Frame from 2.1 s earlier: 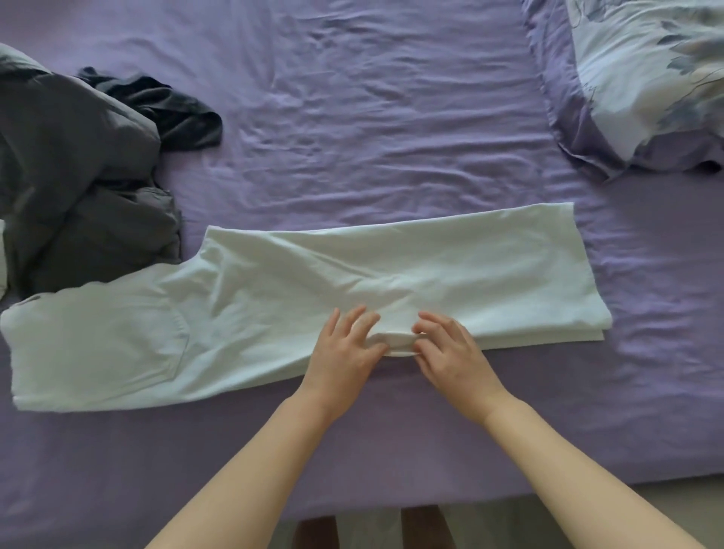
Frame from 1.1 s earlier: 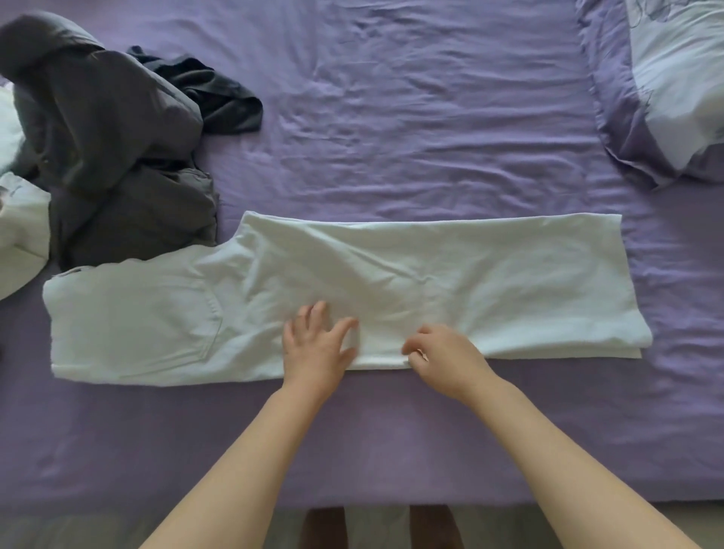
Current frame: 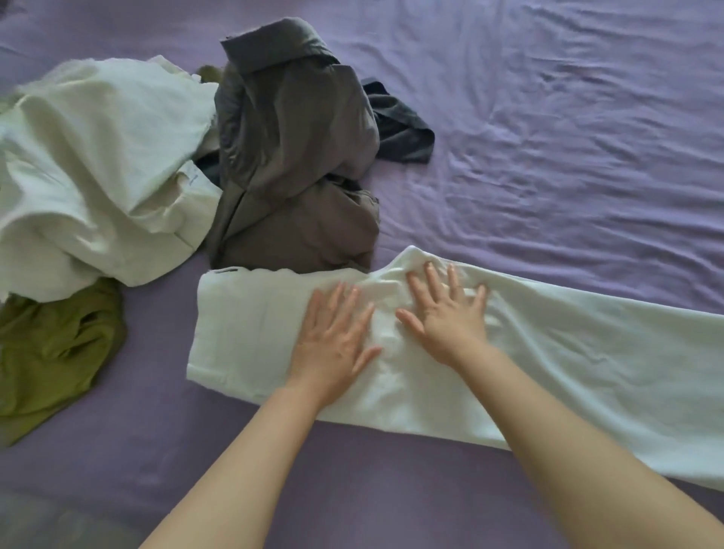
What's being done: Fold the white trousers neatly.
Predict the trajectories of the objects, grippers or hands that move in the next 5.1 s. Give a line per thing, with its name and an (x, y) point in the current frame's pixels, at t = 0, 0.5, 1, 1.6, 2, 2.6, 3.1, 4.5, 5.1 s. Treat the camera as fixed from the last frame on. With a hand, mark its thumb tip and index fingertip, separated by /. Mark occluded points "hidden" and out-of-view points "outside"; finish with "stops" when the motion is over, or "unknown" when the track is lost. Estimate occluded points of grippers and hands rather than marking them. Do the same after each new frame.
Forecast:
white trousers: (503, 360) (477, 365) (506, 380) outside (712, 400) (715, 391) outside outside outside
left hand: (379, 347)/(370, 302) (290, 314)/(218, 272) (241, 307)/(237, 311) (577, 346)/(589, 347) (570, 365)/(555, 310) (487, 329)/(467, 289) (498, 291)/(531, 307) outside (669, 367)/(636, 348)
right hand: (400, 306)/(412, 270) (336, 365)/(340, 323) (343, 356)/(362, 312) (564, 386)/(573, 345) (578, 374)/(616, 330) (559, 356)/(585, 315) (519, 346)/(544, 285) outside outside

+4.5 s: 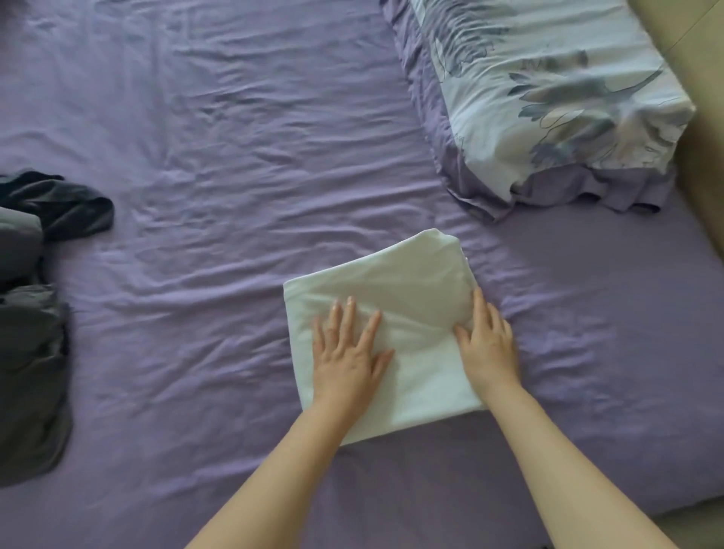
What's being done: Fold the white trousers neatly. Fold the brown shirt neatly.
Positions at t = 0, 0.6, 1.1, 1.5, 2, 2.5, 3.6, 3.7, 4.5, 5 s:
white trousers: (390, 337) (393, 346) (491, 328) (539, 321) (558, 323) (540, 317) stops
brown sleeveless shirt: (28, 345) (28, 345) (28, 345) (28, 345) (28, 345) (28, 345) outside outside outside hidden
left hand: (389, 345)/(374, 304) (322, 336)/(304, 328) (419, 328)/(424, 306) (504, 344)/(503, 285) (483, 347)/(485, 312) (267, 389)/(262, 370) outside outside unknown
right hand: (456, 325)/(481, 289) (461, 320)/(477, 310) (607, 310)/(619, 293) (665, 314)/(678, 275) (535, 330)/(554, 294) (311, 359)/(320, 338) outside outside outside unknown

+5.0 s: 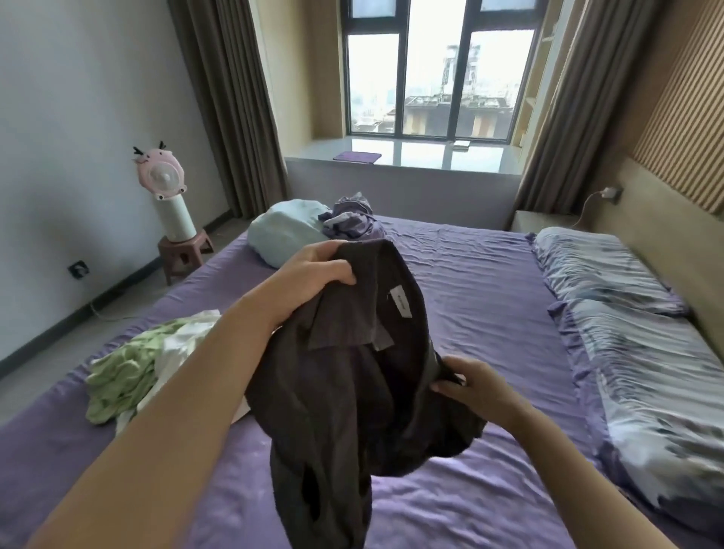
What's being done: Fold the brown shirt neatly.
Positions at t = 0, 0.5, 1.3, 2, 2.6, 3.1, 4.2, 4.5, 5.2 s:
brown sleeveless shirt: (351, 385) (456, 421) (355, 494) (367, 527) (375, 529) (375, 527) (391, 514) (395, 499) (381, 479)
left hand: (357, 279)/(376, 255) (355, 319)/(362, 313) (340, 363)/(306, 374) (345, 443)/(360, 436) outside outside (424, 459)/(430, 438) (361, 432)/(361, 420) (353, 447)/(344, 441)
right hand: (430, 387)/(423, 372) (524, 331)/(560, 353) (511, 434)/(537, 459) (450, 482)/(448, 482) outside outside (470, 468)/(497, 476) (417, 480)/(424, 463) (392, 445)/(395, 445)

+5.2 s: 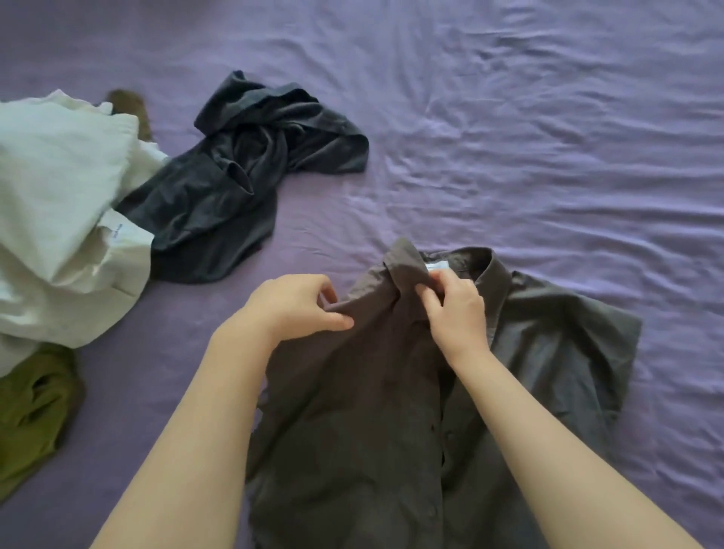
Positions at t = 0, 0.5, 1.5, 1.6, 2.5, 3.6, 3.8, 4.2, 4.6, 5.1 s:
brown sleeveless shirt: (436, 419) (419, 416) (423, 435) (421, 434) (423, 441) stops
left hand: (352, 314)/(332, 300) (320, 289)/(329, 266) (424, 433)/(416, 423) (418, 427)/(413, 417) (415, 427)/(416, 412) (426, 429)/(427, 430) (429, 429)/(427, 428) (425, 425)/(424, 428) (427, 428)/(425, 432) (415, 363)/(415, 360)
right hand: (422, 284)/(426, 280) (374, 328)/(379, 287) (443, 435)/(445, 432) (441, 425)/(441, 421) (437, 429)/(439, 425) (434, 423)/(437, 416) (433, 419)/(436, 419) (435, 416)/(437, 412) (436, 422)/(435, 412) (459, 373)/(459, 356)

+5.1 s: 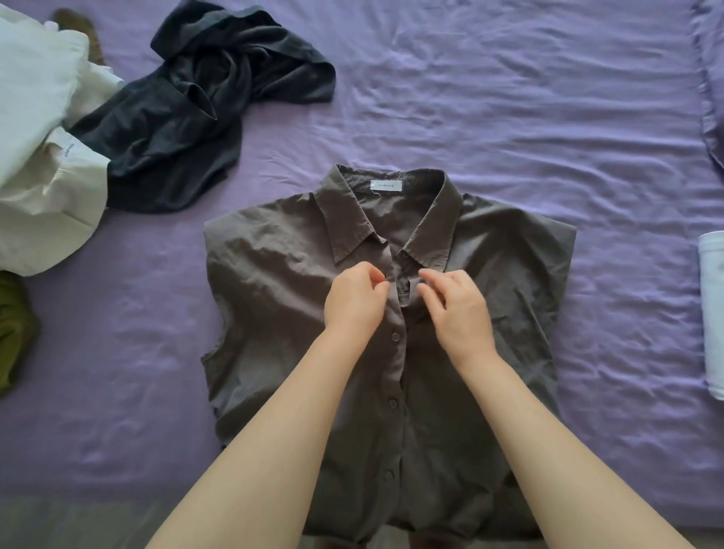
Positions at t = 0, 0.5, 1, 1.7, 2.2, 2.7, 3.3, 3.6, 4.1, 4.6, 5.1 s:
left hand: (381, 279)/(381, 279) (380, 268)/(374, 270) (377, 270)/(378, 271) (382, 264)/(389, 258) (377, 266)/(381, 258) (378, 269)/(388, 263) (390, 270)/(393, 269) (390, 271)/(391, 269) (389, 270)/(390, 270) (382, 258)/(384, 264) (367, 213)/(372, 211)
right hand: (422, 285)/(422, 272) (416, 295)/(413, 292) (410, 282)/(413, 274) (401, 261)/(396, 257) (401, 264)/(398, 260) (403, 262)/(399, 256) (401, 264)/(396, 259) (400, 263)/(398, 258) (400, 258)/(399, 251) (412, 232)/(418, 232) (423, 193)/(423, 190)

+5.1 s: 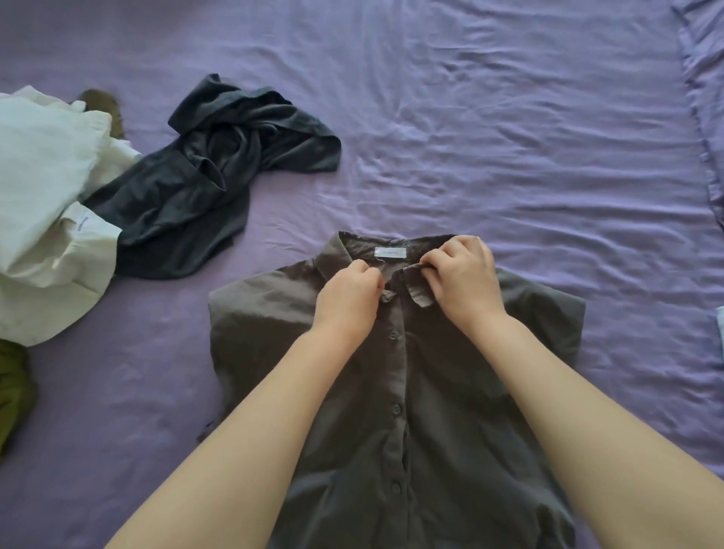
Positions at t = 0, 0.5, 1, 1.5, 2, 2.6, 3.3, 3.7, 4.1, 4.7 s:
brown sleeveless shirt: (396, 419) (393, 413) (394, 432) (392, 433) (394, 447) (393, 463) (380, 522) (386, 528) (399, 495) (395, 433)
left hand: (370, 284)/(375, 280) (431, 354)/(414, 298) (421, 377)/(408, 323) (392, 511)/(390, 448) outside/(366, 500) outside/(212, 502) outside/(184, 544) outside outside/(312, 541) (325, 393)/(306, 373)
right hand: (426, 265)/(427, 260) (460, 317)/(473, 281) (443, 365)/(456, 316) (419, 519)/(424, 464) outside/(385, 531) outside outside outside outside (468, 430)/(518, 431)

